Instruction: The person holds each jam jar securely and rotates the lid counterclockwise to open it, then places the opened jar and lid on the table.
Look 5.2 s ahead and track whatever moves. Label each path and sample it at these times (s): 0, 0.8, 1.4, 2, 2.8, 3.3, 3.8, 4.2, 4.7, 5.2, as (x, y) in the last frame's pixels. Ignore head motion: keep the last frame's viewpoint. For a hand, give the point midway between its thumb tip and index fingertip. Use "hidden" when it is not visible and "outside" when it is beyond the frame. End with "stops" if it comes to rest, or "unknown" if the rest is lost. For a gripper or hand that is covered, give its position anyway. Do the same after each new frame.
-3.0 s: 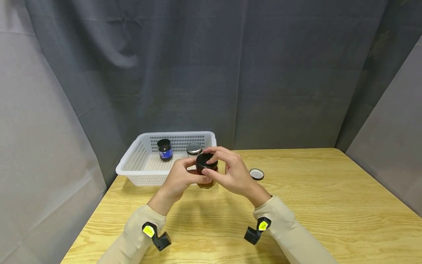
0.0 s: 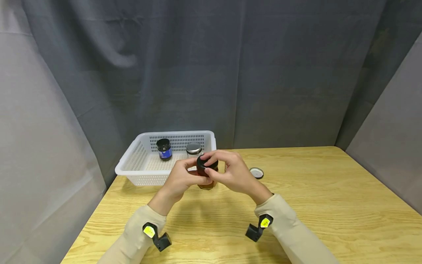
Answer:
glass jar of dark red jam: (206, 177) (206, 176) (207, 174) (208, 172) (208, 172) (208, 171) (209, 172) (209, 172) (209, 172) (217, 174)
black lid with white inside: (207, 162) (208, 160) (208, 156) (212, 151) (220, 149) (225, 148) (235, 149) (256, 152) (259, 155) (258, 157)
left hand: (218, 170) (218, 170) (217, 169) (218, 169) (218, 168) (218, 168) (219, 169) (219, 169) (219, 169) (227, 171)
right hand: (211, 168) (214, 165) (216, 158) (220, 147) (228, 139) (233, 138) (241, 140) (258, 140) (261, 145) (261, 148)

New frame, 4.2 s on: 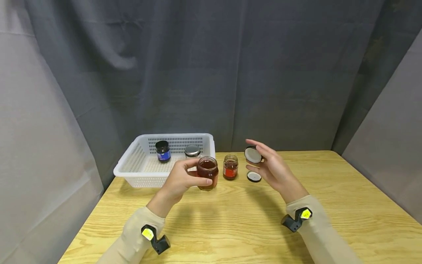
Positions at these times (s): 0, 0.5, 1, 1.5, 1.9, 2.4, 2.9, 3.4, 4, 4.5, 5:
glass jar of dark red jam: (207, 175) (207, 174) (215, 177) (231, 176) (244, 172) (254, 171) (265, 169) (273, 169) (280, 170) (281, 170) (277, 167)
black lid with white inside: (253, 155) (257, 157) (256, 160) (271, 161) (277, 163) (282, 163) (288, 165) (299, 169) (302, 173) (303, 175) (302, 177)
left hand: (217, 171) (217, 171) (225, 173) (239, 173) (252, 171) (262, 170) (273, 167) (281, 167) (287, 167) (288, 168) (284, 164)
right hand: (255, 143) (259, 148) (259, 151) (273, 155) (280, 160) (287, 163) (293, 168) (303, 172) (306, 176) stops

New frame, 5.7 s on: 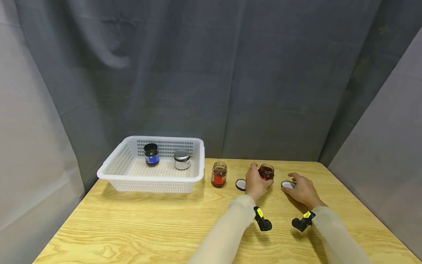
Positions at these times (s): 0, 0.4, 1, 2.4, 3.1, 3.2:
left hand: (270, 170) (270, 170) (276, 163) (225, 154) (205, 148) unknown
right hand: (290, 180) (288, 179) (286, 179) (286, 177) (273, 158) unknown

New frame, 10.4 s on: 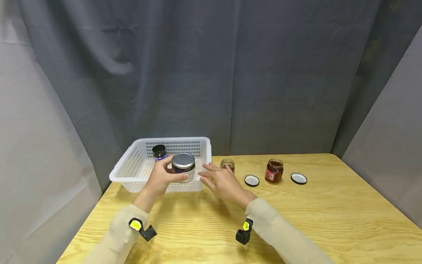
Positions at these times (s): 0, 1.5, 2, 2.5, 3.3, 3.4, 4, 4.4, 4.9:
white-labelled jar with silver lid: (183, 168) (199, 183) stops
left hand: (194, 166) (209, 182) (212, 184) (213, 186) (212, 185) (212, 186) (210, 183) stops
right hand: (206, 175) (210, 166) (201, 175) (201, 180) (200, 180) (199, 181) (198, 179) (201, 179) (202, 179)

